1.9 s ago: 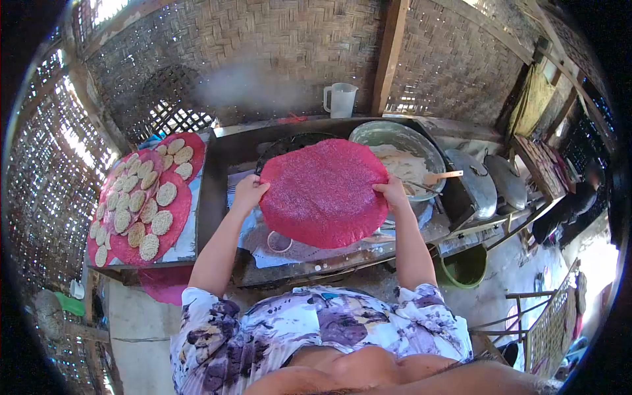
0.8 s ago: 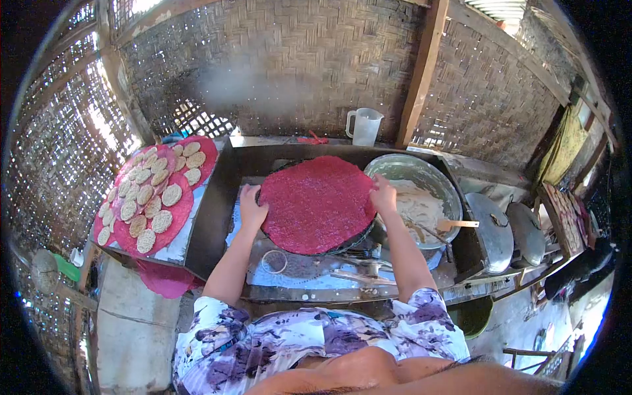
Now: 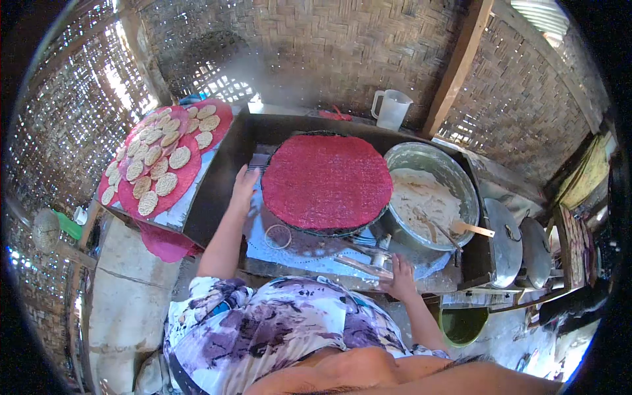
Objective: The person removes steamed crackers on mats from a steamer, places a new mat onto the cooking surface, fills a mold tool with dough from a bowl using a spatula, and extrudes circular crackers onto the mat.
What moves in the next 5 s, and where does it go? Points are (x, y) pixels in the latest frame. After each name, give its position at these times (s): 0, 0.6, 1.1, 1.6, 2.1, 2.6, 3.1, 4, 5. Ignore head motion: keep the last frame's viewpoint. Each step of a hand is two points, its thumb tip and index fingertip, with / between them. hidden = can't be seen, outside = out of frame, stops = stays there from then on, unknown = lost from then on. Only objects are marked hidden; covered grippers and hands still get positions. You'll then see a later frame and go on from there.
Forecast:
white ring mold: (278, 236) (287, 216) (298, 192) (304, 203) stops
dough press barrel with metal handles: (369, 252) (376, 254) (408, 234) (372, 201) (299, 185) (311, 186) (299, 184) (299, 183) (252, 197)
wooden press plunger with white piston: (367, 268) (368, 268) (422, 224) (388, 188) (300, 159) (312, 165) (292, 163) (295, 168) (228, 174)
left hand: (259, 177)/(245, 167) (266, 223)/(265, 218) (290, 178)/(290, 177) (300, 193)/(299, 183) (250, 112)/(295, 102) (261, 130)/(281, 130) (244, 125)/(260, 131) (246, 131)/(262, 143) (239, 167)/(245, 169)
right hand: (381, 285)/(394, 255) (380, 287)/(396, 260) (418, 282)/(419, 256) (396, 248)/(386, 225) (355, 183)/(326, 205) (349, 169)/(342, 204) (327, 172)/(328, 200) (327, 183)/(334, 199) (321, 187)/(319, 187)

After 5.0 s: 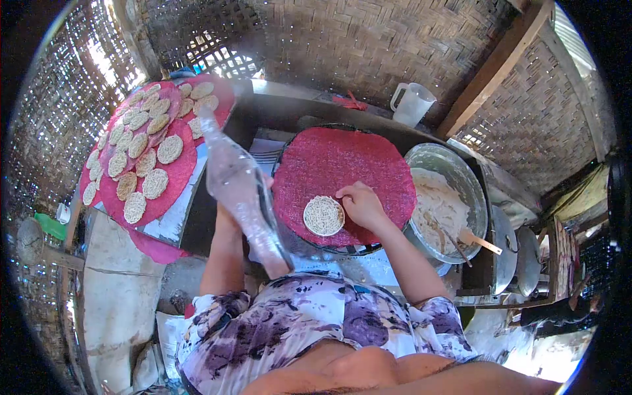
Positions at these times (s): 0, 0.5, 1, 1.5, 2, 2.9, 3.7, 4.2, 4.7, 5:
white ring mold: (324, 215) (324, 215) (324, 215) (324, 215) (324, 215) (323, 217) (306, 184) stops
dough press barrel with metal handles: (263, 205) (249, 200) (256, 200) (260, 200) (264, 201) (269, 202) (267, 197) (309, 161) (323, 173) (311, 179)
wooden press plunger with white piston: (236, 183) (220, 191) (227, 190) (230, 189) (233, 190) (238, 191) (237, 187) (324, 151) (332, 157) (319, 165)
left hand: (249, 172)/(256, 174) (224, 180)/(239, 170) (266, 189)/(251, 171) (271, 193)/(255, 173) (277, 194)/(262, 176) (279, 196)/(264, 178) (276, 188)/(254, 168) (310, 164)/(306, 142) (247, 103)/(279, 94) (239, 112)/(266, 107)
right hand: (345, 198)/(341, 195) (337, 194)/(329, 191) (330, 195)/(323, 196) (328, 197)/(321, 196) (335, 203)/(329, 199) (344, 211)/(349, 210) (323, 178)/(329, 176) (355, 170)/(325, 196) (357, 166)/(356, 193) (343, 174)/(348, 200)

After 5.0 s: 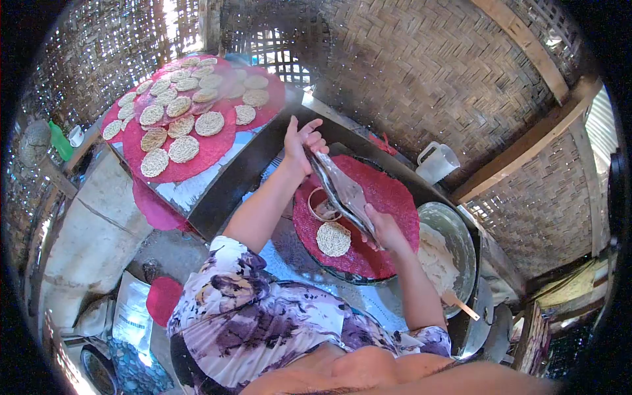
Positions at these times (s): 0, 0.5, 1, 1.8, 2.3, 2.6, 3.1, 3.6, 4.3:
dough press barrel with metal handles: (338, 200) (336, 188) (339, 182) (404, 282) (387, 267) (385, 278) (407, 291) (373, 268) (357, 262)
wooden press plunger with white piston: (349, 191) (346, 184) (351, 180) (434, 267) (451, 356) (458, 364) (455, 326) (396, 322) (380, 322)
left hand: (293, 117)/(319, 122) (300, 103)/(327, 111) (335, 175)/(336, 180) (395, 273)/(399, 261) (379, 280)/(388, 270) (388, 296)/(403, 272) (422, 314)/(443, 281) (376, 304)/(382, 286) (356, 300)/(362, 283)
right hand: (368, 206)/(363, 230) (363, 203)/(361, 215) (369, 204)/(362, 215) (430, 259)/(452, 240) (478, 338)/(497, 324) (493, 363)/(509, 359) (471, 353)/(473, 359) (416, 347)/(439, 343) (386, 338)/(405, 336)

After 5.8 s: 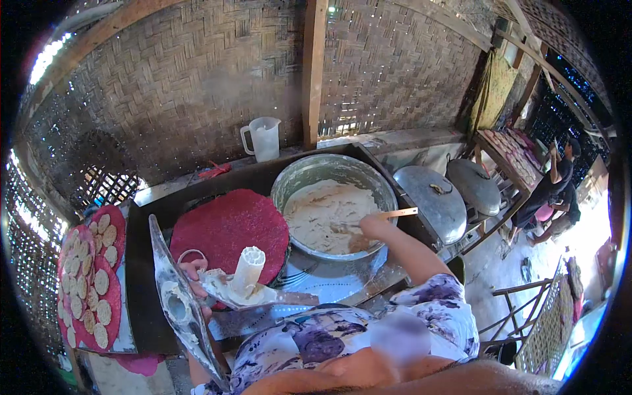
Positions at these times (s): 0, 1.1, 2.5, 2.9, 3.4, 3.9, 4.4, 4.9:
dough press barrel with metal handles: (178, 304) (183, 285) (322, 243) (338, 260) (313, 255) (316, 258) (317, 258) (322, 255)
wooden press plunger with white piston: (243, 287) (245, 275) (326, 287) (318, 299) (314, 293) (318, 285) (317, 296) (318, 286)
long metal spatula with brown handle: (352, 227) (345, 216) (421, 251) (391, 260) (396, 246) (386, 257) (379, 259) (387, 249)
left hand: (216, 296)/(209, 286) (214, 277)/(214, 265) (326, 237)/(332, 231) (342, 265)/(338, 242) (317, 239)/(330, 239) (320, 253)/(322, 241) (322, 243)/(334, 244) (329, 255)/(327, 236)
right hand: (365, 234)/(366, 230) (346, 222)/(352, 221) (434, 265)/(438, 256) (381, 277)/(382, 273) (405, 264)/(413, 250) (402, 271)/(405, 254) (377, 272)/(373, 266) (385, 261)/(392, 255)

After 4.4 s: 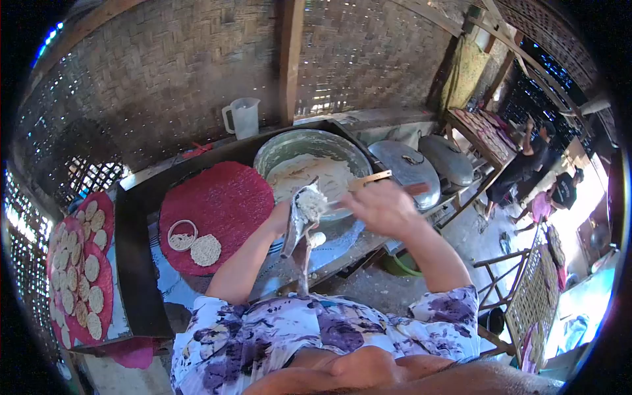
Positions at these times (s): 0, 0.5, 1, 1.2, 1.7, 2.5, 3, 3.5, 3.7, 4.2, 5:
dough press barrel with metal handles: (303, 212) (307, 210) (300, 205) (291, 191) (302, 189) (304, 193) (280, 183) (287, 161) (284, 211) (225, 232) (134, 226)
wooden press plunger with white piston: (305, 249) (305, 240) (301, 242) (308, 226) (316, 228) (316, 236) (308, 216) (333, 218) (347, 187) (263, 194) (146, 196)
long metal spatula with brown handle: (360, 200) (368, 191) (355, 195) (357, 184) (359, 196) (342, 224) (349, 209) (345, 204) stops
left hand: (307, 197)/(317, 199) (313, 209)/(310, 193) (305, 196)/(309, 192) (285, 177)/(302, 179) (295, 178)/(308, 177) (292, 177)/(307, 179) (286, 169)/(292, 165) (300, 198)/(289, 181) (305, 208)/(298, 170) (245, 246)/(230, 223) (98, 221)/(104, 163)
right hand: (360, 207)/(356, 202) (366, 195)/(371, 189) (364, 198)/(357, 189) (369, 201)/(371, 195) (368, 210)/(374, 204) (353, 230)/(359, 223) (371, 219)/(371, 212) (350, 195)/(307, 213) (372, 177)/(322, 196) (275, 237)/(265, 183) (188, 227)/(189, 231)

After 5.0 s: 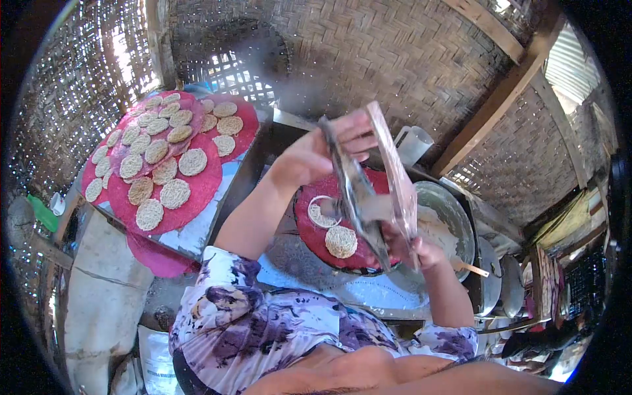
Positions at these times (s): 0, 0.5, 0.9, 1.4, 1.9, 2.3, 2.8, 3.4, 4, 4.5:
white ring mold: (324, 211) (324, 211) (324, 211) (324, 211) (324, 211) (324, 211) (324, 211) (324, 211) (330, 200) (331, 185)
dough press barrel with metal handles: (352, 197) (331, 189) (329, 185) (335, 196) (333, 195) (328, 179) (296, 184) (297, 182) (296, 179) (295, 178)
wooden press plunger with white piston: (395, 188) (351, 173) (342, 172) (351, 188) (348, 187) (315, 168) (275, 170) (275, 170) stops
left hand: (334, 166)/(365, 112) (281, 118)/(312, 114) (279, 119)/(305, 117) (289, 136)/(312, 139) (286, 133)/(314, 134) (324, 174)/(327, 163) (289, 168)/(293, 166) (300, 178)/(298, 169) (301, 177)/(297, 168) (301, 173)/(293, 167)
right hand: (417, 245)/(374, 231) (375, 189)/(355, 215) (363, 191)/(354, 210) (374, 209)/(371, 223) (369, 209)/(367, 221) (354, 202)/(353, 179) (330, 240)/(345, 208) (341, 217)/(352, 194) (349, 196)/(351, 196) (347, 183)/(351, 184)

